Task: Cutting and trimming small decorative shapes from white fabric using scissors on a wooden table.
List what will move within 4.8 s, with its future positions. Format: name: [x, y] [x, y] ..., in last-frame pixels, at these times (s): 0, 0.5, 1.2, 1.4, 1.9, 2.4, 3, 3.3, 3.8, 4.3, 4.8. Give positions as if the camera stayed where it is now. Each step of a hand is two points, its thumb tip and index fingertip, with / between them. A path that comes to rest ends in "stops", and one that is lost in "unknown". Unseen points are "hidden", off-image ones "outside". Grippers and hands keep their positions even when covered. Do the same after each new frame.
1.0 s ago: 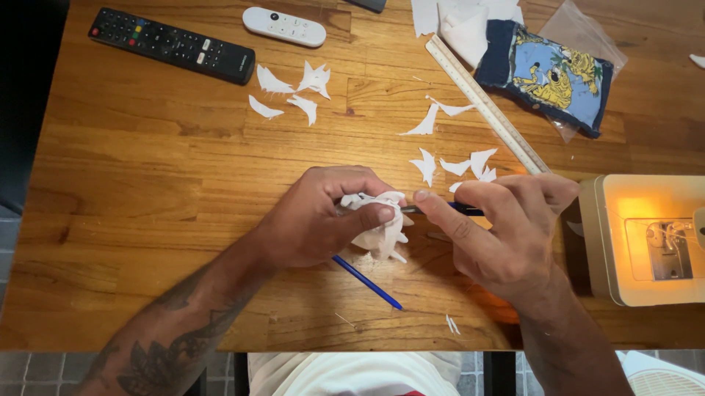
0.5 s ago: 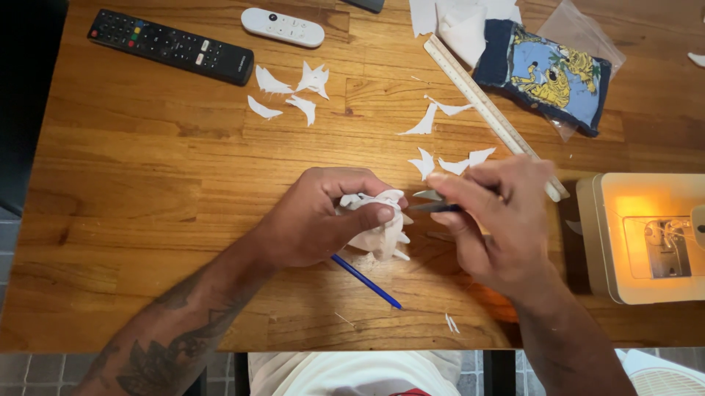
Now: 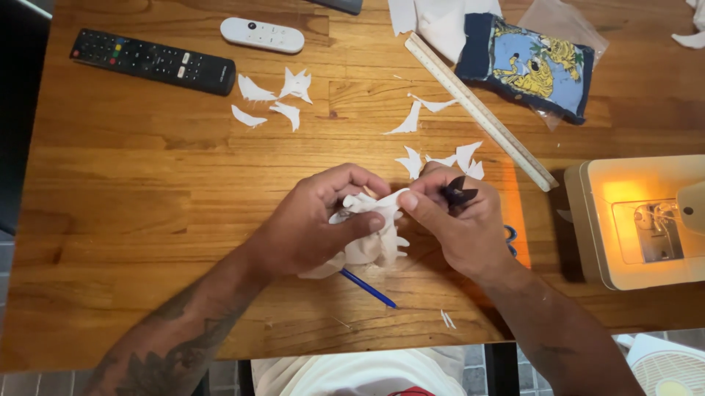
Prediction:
white fabric piece with spiky edges: [369, 231] [361, 218] [363, 210] [376, 212] [380, 212] [382, 224] [383, 219] [381, 218] [368, 202] stops
blue-handled thread snips: [456, 195] [440, 215] [437, 256] [439, 262] [449, 256] [449, 272] [446, 282] [443, 276] [415, 221] [407, 214] [406, 213]
left hand: [382, 221]/[384, 197] [372, 199]/[368, 188] [375, 211]/[370, 179] [371, 199]/[371, 184] [376, 211]/[364, 200] [377, 211]/[357, 214] [394, 229]/[384, 209] [385, 223]/[380, 216] [367, 201]/[362, 200] [369, 205]/[368, 203] [362, 198]/[368, 203]
right hand: [403, 196]/[408, 203] [387, 214]/[397, 210] [388, 217]/[400, 218] [395, 212]/[402, 212] [409, 206]/[417, 206] [412, 217]/[418, 216] [409, 223]/[417, 223] [405, 224]/[412, 218] [407, 234]/[420, 179] [411, 223]/[407, 191] [415, 222]/[405, 191]

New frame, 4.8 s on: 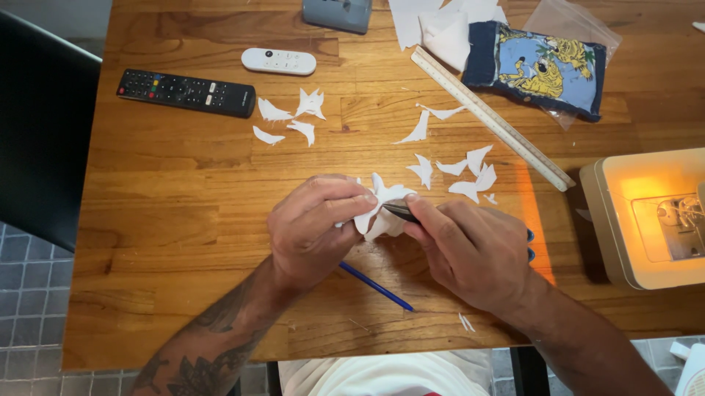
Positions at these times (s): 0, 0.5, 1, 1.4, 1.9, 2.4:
white fabric piece with spiky edges: [381, 209] [382, 209] [386, 215] [380, 226] [403, 204] [397, 202]
blue-handled thread snips: [412, 216] [412, 212] [416, 205] [432, 216] [440, 250] [425, 271]
left hand: [371, 203]/[376, 208] [371, 200]/[376, 206] [378, 202]/[376, 196] [390, 209]/[388, 205] [383, 197]/[387, 184] [378, 209]/[377, 217]
right hand: [421, 224]/[410, 195] [422, 223]/[411, 195] [425, 217]/[418, 188] [402, 220]/[405, 210] [431, 213]/[434, 201] [418, 226]/[418, 224]

